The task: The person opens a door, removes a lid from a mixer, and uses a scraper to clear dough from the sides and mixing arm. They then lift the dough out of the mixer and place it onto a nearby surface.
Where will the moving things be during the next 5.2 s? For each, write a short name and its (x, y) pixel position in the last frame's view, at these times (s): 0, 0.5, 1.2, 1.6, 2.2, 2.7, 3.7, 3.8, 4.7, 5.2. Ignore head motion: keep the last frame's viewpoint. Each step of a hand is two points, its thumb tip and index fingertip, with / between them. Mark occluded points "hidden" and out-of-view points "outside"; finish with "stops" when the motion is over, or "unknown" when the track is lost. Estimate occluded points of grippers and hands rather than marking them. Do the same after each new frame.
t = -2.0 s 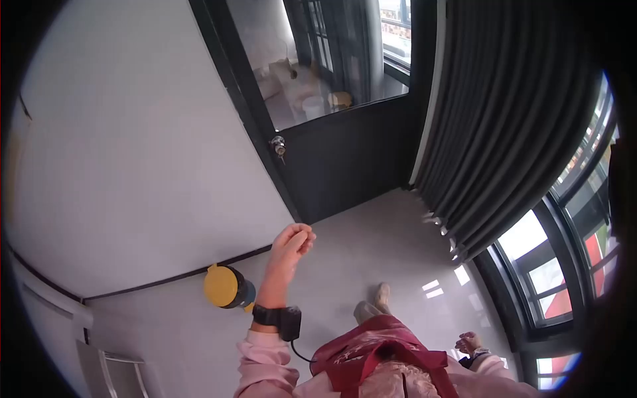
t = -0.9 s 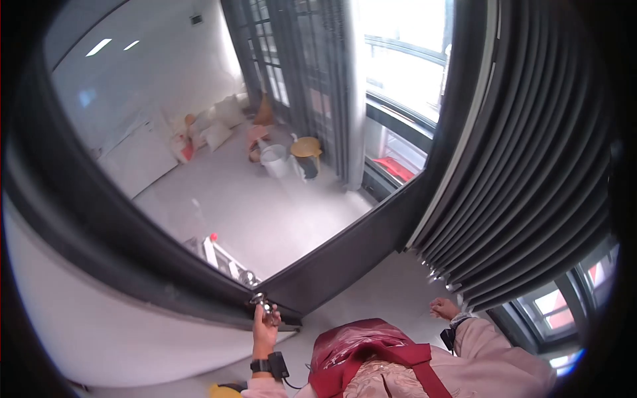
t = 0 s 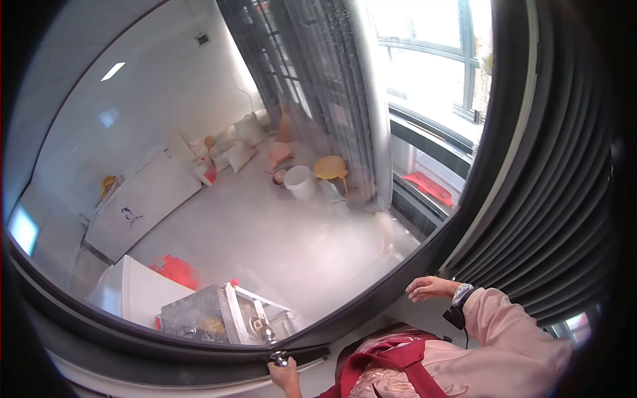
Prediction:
dark door with glass pane: (284, 234) (295, 227) (342, 201) (332, 180) (328, 157) (312, 206) stops
left hand: (291, 358)/(279, 361) (281, 334)/(252, 332) (287, 314)/(265, 309) (249, 295)/(235, 290) (226, 289)/(218, 286) (231, 301)/(231, 303) (252, 319)/(255, 323) (256, 316)/(258, 321) (239, 296)/(243, 301) (217, 302)/(222, 308)
right hand: (414, 293)/(408, 292) (397, 268)/(389, 269) (376, 233)/(370, 235) (367, 208)/(365, 211) (331, 203)/(331, 206) (273, 207)/(273, 211) (198, 284)/(201, 288) (193, 291)/(194, 296) (182, 302)/(182, 302) (162, 307)/(162, 310)

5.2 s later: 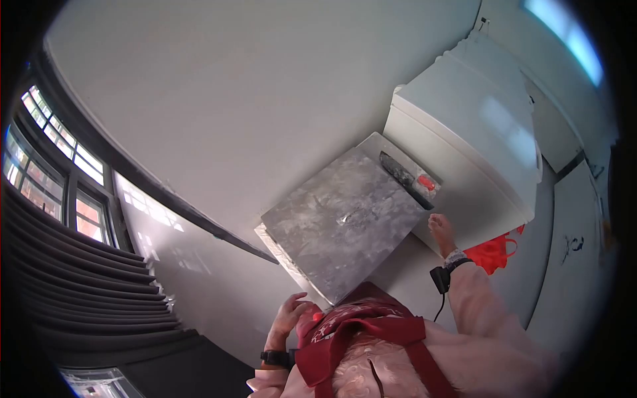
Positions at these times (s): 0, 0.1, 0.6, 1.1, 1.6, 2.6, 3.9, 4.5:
flat metal mixer lid: (343, 220) (343, 220) (343, 220) (350, 213) (363, 211) (463, 107) (457, 109) (457, 109)
blue-handled metal scraper: (403, 179) (403, 179) (403, 179) (403, 179) (403, 179) (403, 179) (403, 174) (350, 205)
left hand: (307, 303)/(307, 295) (307, 302)/(304, 293) (335, 299)/(328, 305) (330, 298)/(328, 297) (329, 302)/(328, 300) (360, 270)/(354, 269) (326, 284)/(305, 276) (386, 214)/(378, 214)
right hand: (431, 222)/(431, 217) (426, 216)/(428, 208) (418, 207)/(416, 203) (426, 195)/(418, 192) (448, 203)/(439, 196) (502, 149)/(505, 142) (421, 197)/(422, 188) (400, 228)/(391, 219)

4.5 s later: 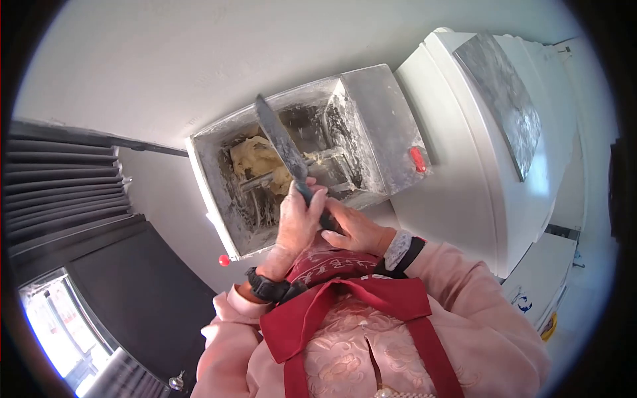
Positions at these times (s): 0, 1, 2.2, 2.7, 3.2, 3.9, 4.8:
blue-handled metal scraper: (286, 151) (334, 184) (290, 177) (294, 177) (292, 177) (311, 178) (304, 172)
left hand: (320, 192)/(313, 182) (321, 185)/(312, 186) (276, 187)/(276, 178) (279, 182)/(282, 178) (275, 181)/(277, 180) (303, 194)/(307, 179) (285, 202)/(298, 180)
right hand: (326, 222)/(323, 203) (368, 157)/(372, 138) stops

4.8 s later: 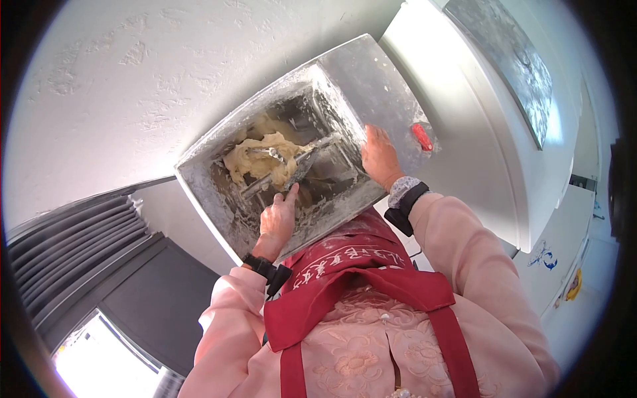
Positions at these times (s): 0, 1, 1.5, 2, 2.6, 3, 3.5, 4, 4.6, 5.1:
blue-handled metal scraper: (300, 172) (297, 157) (290, 152) (291, 151) (306, 143) (299, 139) (307, 166) (302, 163) (296, 160) (317, 155)
left hand: (285, 211)/(294, 185) (286, 180)/(287, 162) (281, 164)/(280, 153) (278, 159)/(277, 150) (294, 141)/(297, 136) (294, 154)/(295, 137) (293, 211)/(298, 180) (298, 201)/(293, 176) (286, 184)/(284, 165) (301, 170)/(303, 160)

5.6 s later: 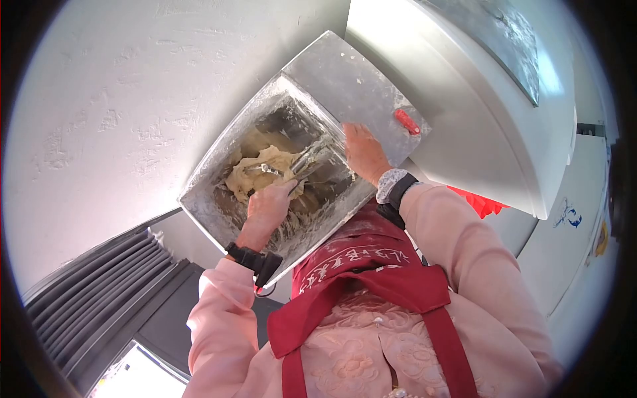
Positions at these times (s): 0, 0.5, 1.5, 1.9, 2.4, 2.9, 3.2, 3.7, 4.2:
blue-handled metal scraper: (309, 165) (301, 164) (300, 165) (298, 168) (302, 172) (305, 174) (308, 172) (274, 203) (243, 240)
left hand: (285, 195)/(294, 184) (288, 196)/(292, 182) (281, 185)/(287, 171) (278, 194)/(287, 179) (288, 197)/(294, 186) (292, 203)/(299, 189) (300, 194)/(308, 179) (268, 239)/(262, 223) (260, 284)/(249, 279)

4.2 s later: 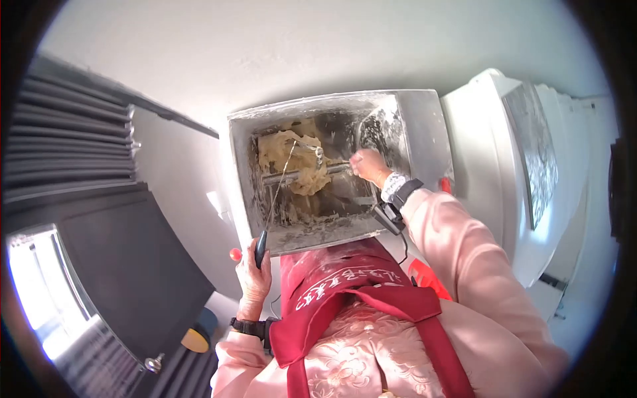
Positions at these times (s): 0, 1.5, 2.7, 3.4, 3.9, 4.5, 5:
blue-handled metal scraper: (277, 199) (272, 187) (257, 189) (273, 201) (329, 176) (325, 177) (319, 187)
left hand: (265, 252)/(257, 240) (271, 244)/(258, 233) (266, 244)/(253, 236) (266, 249)/(254, 234) (306, 196)/(316, 176) (280, 187)/(295, 177) (280, 189)/(294, 178)
right hand: (352, 166)/(351, 168) (345, 166)/(344, 166) (313, 147)/(319, 141) (373, 185)/(369, 174) (395, 221)/(389, 212) (389, 203)/(393, 200) (390, 203)/(394, 202)

